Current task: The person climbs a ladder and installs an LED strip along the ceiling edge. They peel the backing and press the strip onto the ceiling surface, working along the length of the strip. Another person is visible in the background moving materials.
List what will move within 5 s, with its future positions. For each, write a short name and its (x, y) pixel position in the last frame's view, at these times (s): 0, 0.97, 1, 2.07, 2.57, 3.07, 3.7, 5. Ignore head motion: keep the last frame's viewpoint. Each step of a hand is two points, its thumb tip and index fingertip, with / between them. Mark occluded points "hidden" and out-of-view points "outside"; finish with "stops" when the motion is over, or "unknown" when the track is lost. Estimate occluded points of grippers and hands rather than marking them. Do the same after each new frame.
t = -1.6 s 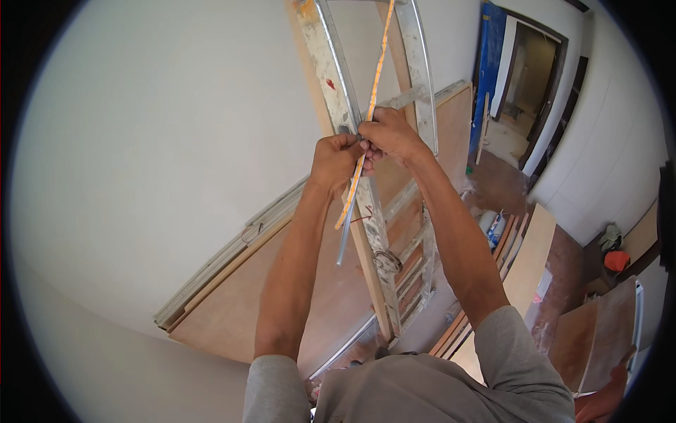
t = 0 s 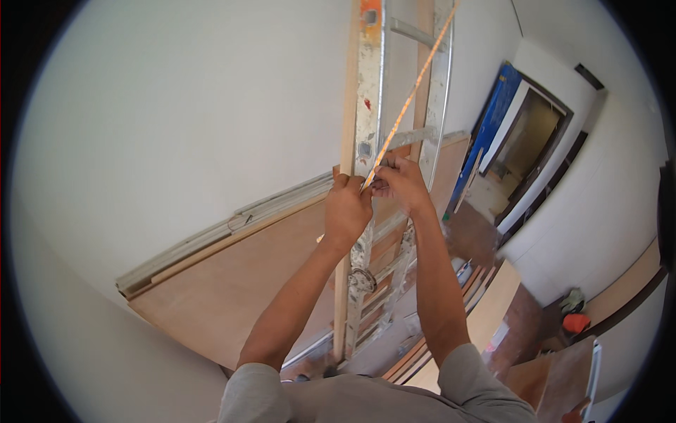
LED strip with aluminium channel: (399, 118) (408, 108) (408, 109) (408, 111) (424, 105) (431, 85) (418, 108) (415, 67)
left hand: (368, 189)/(363, 179) (372, 187)/(367, 192) (373, 187)/(368, 192) (373, 188)/(367, 193) (394, 162)/(391, 155) (394, 167)/(395, 166) (389, 153)/(397, 162) (372, 138)/(376, 149)
right hand: (377, 170)/(376, 168) (380, 170)/(379, 171) (380, 170)/(379, 171) (383, 175)/(382, 173) (382, 188)/(377, 183) (368, 207)/(374, 200) (379, 200)/(374, 211) (353, 199)/(351, 217)

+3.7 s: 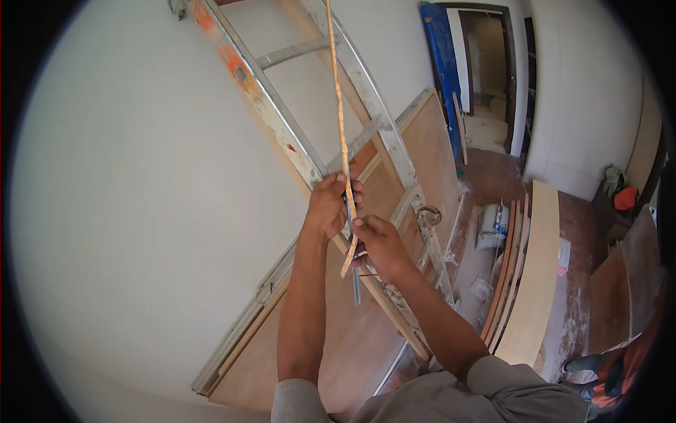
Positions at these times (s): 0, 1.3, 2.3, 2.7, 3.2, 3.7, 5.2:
LED strip with aluminium channel: (340, 116) (312, 82) (268, 78) (279, 87) (302, 112) (304, 131) (302, 133)
left hand: (341, 174)/(354, 176) (315, 172)/(326, 179) (270, 172)/(265, 176) (276, 175)/(279, 178) (302, 173)/(313, 178) (310, 203)/(315, 200) (314, 213)/(320, 217)
right hand: (354, 223)/(356, 235) (333, 234)/(344, 248) (316, 237)/(327, 250) (294, 207)/(294, 212) (312, 238)/(312, 243) (308, 231)/(307, 241) (313, 195)/(314, 197)

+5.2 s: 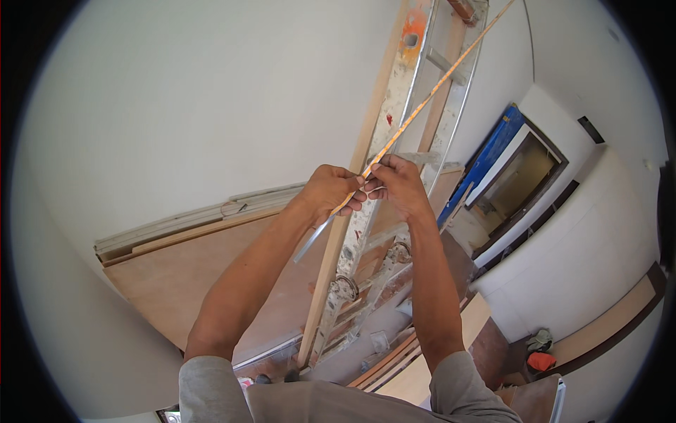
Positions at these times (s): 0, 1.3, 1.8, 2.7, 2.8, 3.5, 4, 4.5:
LED strip with aluminium channel: (410, 119) (414, 107) (410, 107) (421, 103) (419, 100) (410, 103) (408, 107) (409, 110)
left hand: (364, 179)/(363, 186) (328, 216)/(326, 212) (332, 207)/(323, 192) (335, 206)/(330, 191) (332, 205)/(329, 193) (332, 203)/(330, 193) stops
right hand: (375, 165)/(370, 168) (374, 177)/(363, 163) (368, 176)/(363, 165) (369, 169)/(358, 167) (368, 170)/(357, 165) (355, 175)/(353, 164) (358, 174)/(354, 168) (361, 173)/(356, 170)

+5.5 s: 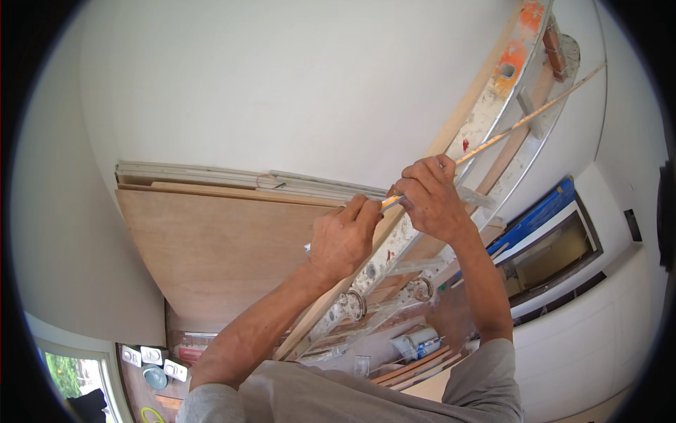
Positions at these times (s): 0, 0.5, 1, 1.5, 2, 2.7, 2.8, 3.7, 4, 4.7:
left hand: (376, 218)/(375, 210) (371, 218)/(364, 209) (367, 214)/(367, 203) (369, 227)/(368, 212) (367, 219)/(368, 210) (368, 221)/(366, 216) stops
right hand: (406, 199)/(401, 191) (406, 199)/(403, 192) (404, 201)/(403, 189) (405, 197)/(403, 193) (405, 197)/(403, 193) (405, 197)/(401, 196) (405, 198)/(401, 197) (399, 204)/(397, 202) (394, 207)/(391, 204) (395, 209)/(392, 208)

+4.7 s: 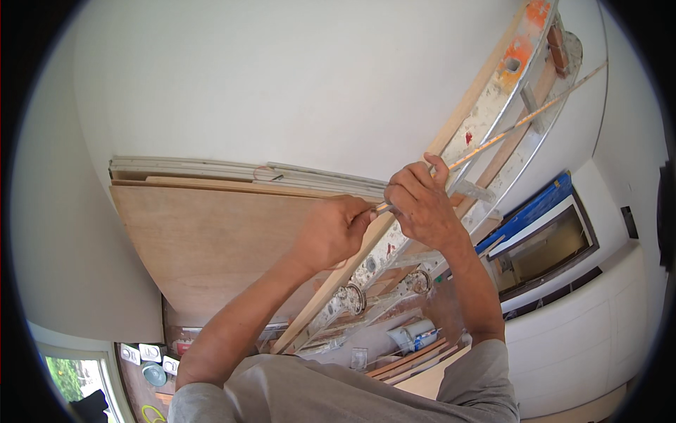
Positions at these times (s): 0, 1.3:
left hand: (372, 214)/(369, 213) (367, 219)/(357, 224)

